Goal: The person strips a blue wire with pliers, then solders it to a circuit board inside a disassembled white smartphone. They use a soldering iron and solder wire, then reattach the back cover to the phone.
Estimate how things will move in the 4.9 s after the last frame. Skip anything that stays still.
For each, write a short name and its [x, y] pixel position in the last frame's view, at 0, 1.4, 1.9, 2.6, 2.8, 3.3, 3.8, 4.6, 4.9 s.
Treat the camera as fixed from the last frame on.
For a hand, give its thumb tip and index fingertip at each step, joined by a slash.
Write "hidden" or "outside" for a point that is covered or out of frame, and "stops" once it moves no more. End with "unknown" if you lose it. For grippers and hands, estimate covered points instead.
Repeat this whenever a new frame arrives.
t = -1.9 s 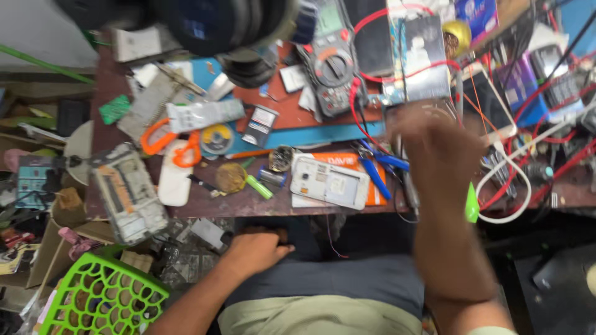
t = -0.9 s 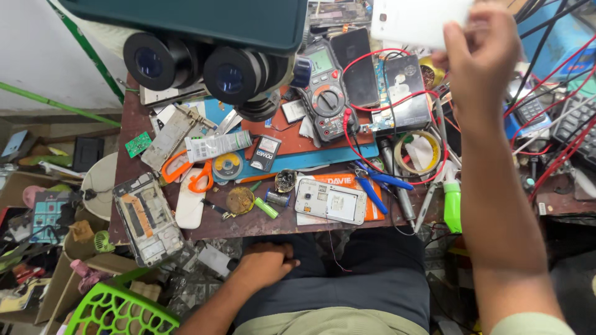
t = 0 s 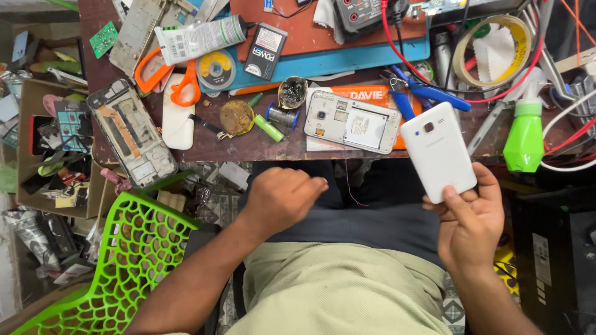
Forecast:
white phone back cover: [438, 152] [391, 159] [404, 163] [425, 154] [454, 161] [449, 164] [430, 168] [411, 170] [411, 172]
thin red and blue wire: [348, 181] [348, 181] [338, 201] [329, 202] [324, 195] [311, 177] [337, 135] hidden hidden
left hand: [324, 187]/[317, 185] [353, 164]/[348, 145] [339, 162]/[340, 148] [341, 166]/[342, 156] [331, 173]/[335, 165] [310, 169]/[319, 160] [330, 117]/[328, 98] [330, 128]/[330, 113] [341, 141]/[343, 112]
right hand: [451, 187]/[474, 162] [410, 195]/[424, 159] [420, 198]/[439, 164] [432, 194]/[465, 157] [423, 197]/[445, 163] [416, 199]/[437, 168] [405, 202]/[424, 170] [399, 203]/[413, 168] [400, 206]/[416, 168]

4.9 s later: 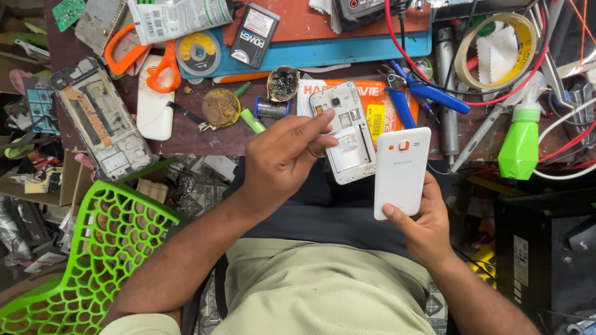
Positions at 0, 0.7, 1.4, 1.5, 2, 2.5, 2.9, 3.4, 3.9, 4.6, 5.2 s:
white phone back cover: [401, 173] [398, 191] [394, 195] [391, 195] [391, 193] [405, 181] [405, 176] [399, 191] [393, 125] [342, 176] [336, 193]
thin red and blue wire: hidden [358, 153] [371, 169] [369, 169] [368, 169] [369, 178] [370, 185] [377, 181] hidden hidden hidden
left hand: [331, 140]/[335, 110] [346, 159]/[344, 150] [356, 166]/[357, 162] [355, 164]/[356, 161] [355, 169]/[355, 165] [325, 136]/[324, 130] [352, 179]/[353, 171] [363, 179]/[362, 170] [326, 127]/[321, 116] [336, 234]/[359, 127] [339, 220]/[353, 141]
right hand: [388, 208]/[406, 169] [384, 226]/[404, 175] [379, 230]/[391, 180] [378, 231]/[390, 180] [378, 228]/[389, 179] [389, 221]/[422, 163] [395, 215]/[431, 157] [392, 227]/[418, 160] [390, 176]/[422, 115] [374, 218]/[365, 209] [355, 221]/[385, 221]

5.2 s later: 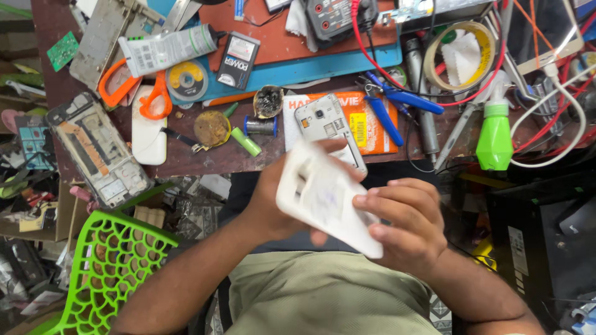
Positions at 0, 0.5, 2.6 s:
white phone back cover: [328, 198] [313, 197] [284, 123]
left hand: [333, 224]/[340, 148] [341, 255]/[327, 143] [294, 156]/[289, 110]
right hand: [349, 224]/[375, 219] [337, 245]/[343, 236] outside

